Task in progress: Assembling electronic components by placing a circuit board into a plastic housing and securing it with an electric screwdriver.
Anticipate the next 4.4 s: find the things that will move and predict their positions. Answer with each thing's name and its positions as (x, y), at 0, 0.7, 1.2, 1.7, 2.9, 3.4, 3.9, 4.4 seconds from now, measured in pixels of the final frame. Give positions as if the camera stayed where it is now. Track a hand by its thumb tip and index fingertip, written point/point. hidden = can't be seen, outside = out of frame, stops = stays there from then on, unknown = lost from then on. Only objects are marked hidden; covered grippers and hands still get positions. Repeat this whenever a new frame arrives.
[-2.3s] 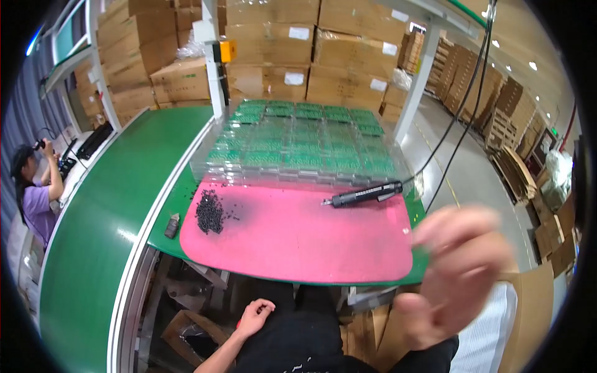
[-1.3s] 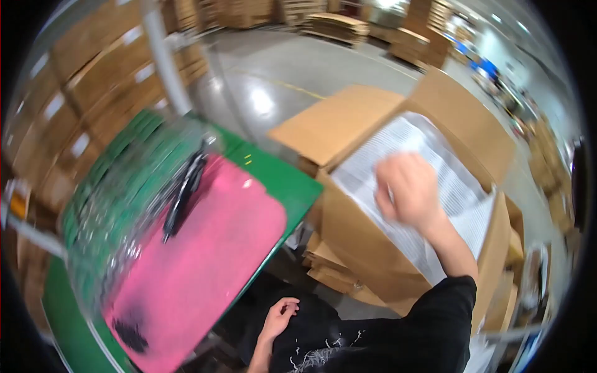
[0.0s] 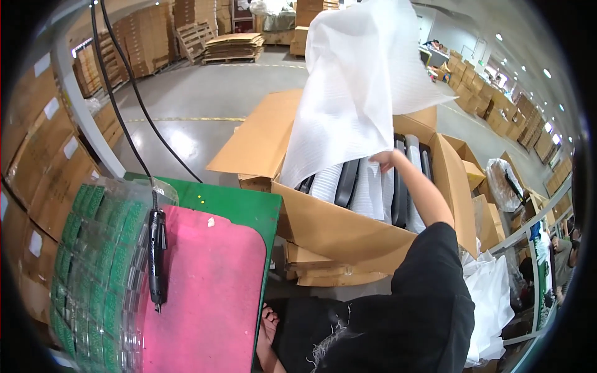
white foam packing sheet: (354, 84) (364, 119) (312, 101) stops
black plastic housing: hidden (385, 121) (362, 115) (292, 256) (212, 321) stops
green circuit board: hidden hidden hidden hidden (106, 192) (71, 208) (162, 339) (249, 357)
left hand: (258, 309)/(263, 304) (271, 304)/(275, 299) (350, 270)/(322, 242) (269, 359)/(233, 331) (179, 347)/(172, 346) (175, 348)/(138, 334) (172, 365)/(158, 342) outside/(226, 363)
right hand: (366, 160)/(371, 160) (384, 132)/(381, 125) (423, 71)/(418, 72) (333, 257)/(288, 198) (124, 189)/(114, 188) (102, 209)/(79, 204) (167, 322)/(117, 302) (242, 323)/(234, 327)

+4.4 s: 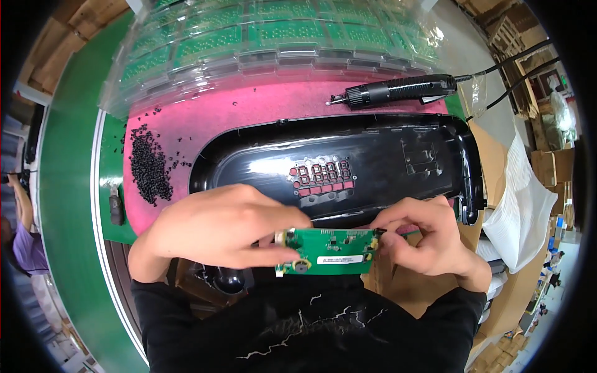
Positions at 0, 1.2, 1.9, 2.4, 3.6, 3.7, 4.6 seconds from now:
green circuit board: (326, 252) (321, 171) stops
black electric screwdriver: (399, 91) (399, 91) (399, 91) (399, 91) (404, 66) (401, 62) (421, 106)
left hand: (288, 257)/(308, 227) (273, 202)/(287, 152) (275, 203)/(290, 154) (278, 199)/(290, 154) (178, 136)/(177, 134) (180, 133)/(178, 130) (291, 169)/(282, 155)
right hand: (387, 236)/(377, 226) (359, 190)/(358, 146) (359, 192)/(355, 146) (360, 191)/(357, 146) (422, 48)/(427, 34) (411, 45)/(406, 32) (479, 102)/(431, 38)

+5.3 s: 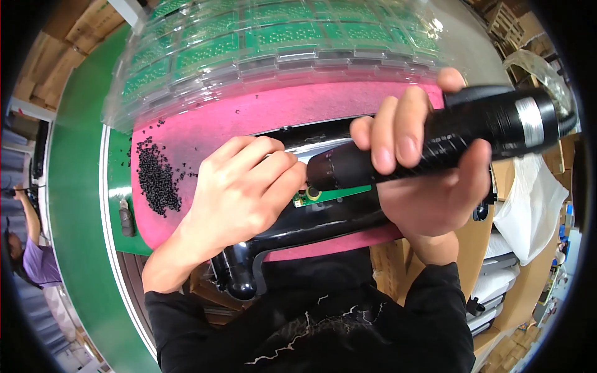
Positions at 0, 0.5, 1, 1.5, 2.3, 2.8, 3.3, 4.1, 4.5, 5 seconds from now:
black electric screwdriver: (438, 140) (462, 123) (446, 111) (443, 100) (446, 166) (440, 191) (421, 178) (412, 165) (381, 109) (387, 142)
left hand: (289, 183)/(293, 169) (306, 194)/(297, 182) (303, 200)/(296, 189) (307, 201)/(302, 187) (313, 202)/(302, 191) (314, 198)/(303, 187) (300, 181)/(290, 171) (279, 158)/(274, 152) (281, 171)/(277, 164) (287, 165)/(284, 157)
right hand: (505, 152)/(447, 61) (489, 119)/(443, 87) (426, 109)/(399, 85) (401, 101)/(386, 82) (536, 172)/(484, 130) (527, 243)/(489, 169) (511, 237)/(460, 150) (455, 213)/(402, 118) (292, 147)/(313, 108) (391, 150)/(343, 112)

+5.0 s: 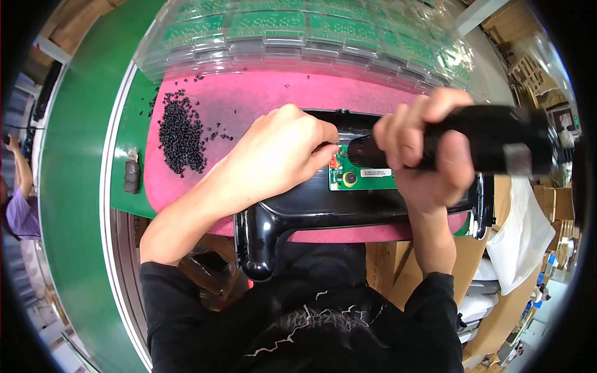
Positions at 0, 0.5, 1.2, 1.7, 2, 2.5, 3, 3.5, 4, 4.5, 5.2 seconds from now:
black plastic housing: (364, 173) (364, 173) (364, 173) (364, 173) (364, 173) (364, 173) (364, 173) (364, 173) (364, 173) (364, 173) (377, 187)
green circuit board: (363, 169) (363, 169) (363, 169) (363, 169) (363, 169) (363, 169) (363, 169) (363, 169) (363, 169) (363, 169) (367, 186)
black electric screwdriver: (452, 142) (467, 178) (450, 157) (446, 164) (479, 200) (477, 214) (494, 186) (486, 185) (484, 182) (482, 169) (426, 99)
left hand: (330, 148)/(326, 140) (346, 162)/(350, 153) (336, 143)/(345, 135) (339, 159)/(351, 149) (350, 179)/(370, 160) (347, 198)/(364, 174) (338, 158)/(345, 104) (314, 117)/(334, 88) (321, 120)/(337, 95) (309, 116)/(313, 101) (317, 142)/(307, 131)
right hand: (469, 144)/(430, 109) (538, 208)/(513, 155) (411, 196)/(398, 143) (435, 192)/(414, 129) (544, 262)/(538, 184) (534, 281)/(536, 208) (517, 194)/(497, 148) (493, 186)/(476, 146) (503, 181)/(488, 144) (480, 170)/(460, 138) (512, 141)/(502, 109)

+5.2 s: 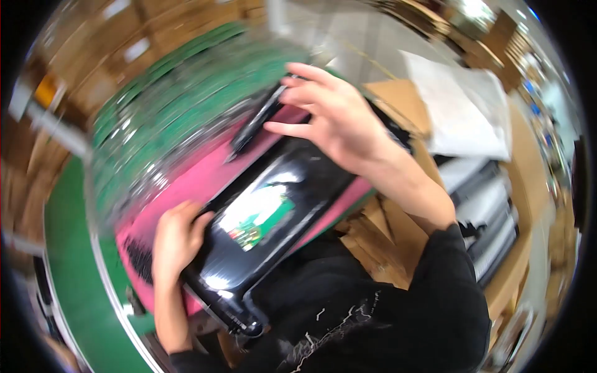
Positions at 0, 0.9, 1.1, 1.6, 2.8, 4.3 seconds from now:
black plastic housing: (271, 210) hidden hidden hidden (115, 368) (115, 368)
green circuit board: (259, 216) hidden hidden hidden outside outside
black plastic housing: hidden (456, 192) (457, 188) (502, 152) (265, 206) (256, 209)
green circuit board: hidden hidden hidden hidden (180, 59) (256, 254)
left hand: (206, 217)/(197, 215) (96, 349)/(91, 341) (87, 347)/(87, 340) unknown
right hand: (293, 86)/(287, 68) (482, 187)/(479, 162) (479, 185)/(474, 166) (539, 109)/(536, 90) (179, 75)/(172, 70) (297, 226)/(281, 219)

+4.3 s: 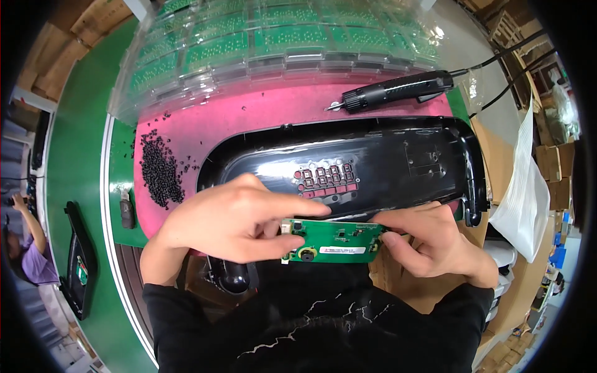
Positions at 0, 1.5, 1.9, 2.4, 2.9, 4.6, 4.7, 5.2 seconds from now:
black electric screwdriver: (396, 90) (396, 90) (396, 90) (411, 93) (393, 66) (430, 157) (455, 153) (451, 122)
green circuit board: (331, 242) (324, 177) stops
left hand: (291, 244)/(327, 216) (283, 210)/(290, 157) (289, 203)/(291, 154) (196, 167)/(190, 148) (182, 157)/(184, 150) (287, 170)/(290, 160) (275, 157)/(278, 152) (297, 191)/(294, 182)
right hand: (385, 233)/(377, 218) (364, 195)/(359, 149) (370, 195)/(364, 147) (442, 99)/(443, 69) (398, 40)/(394, 29) (539, 205)/(480, 92) (549, 202)/(485, 97) (484, 123)/(426, 85)

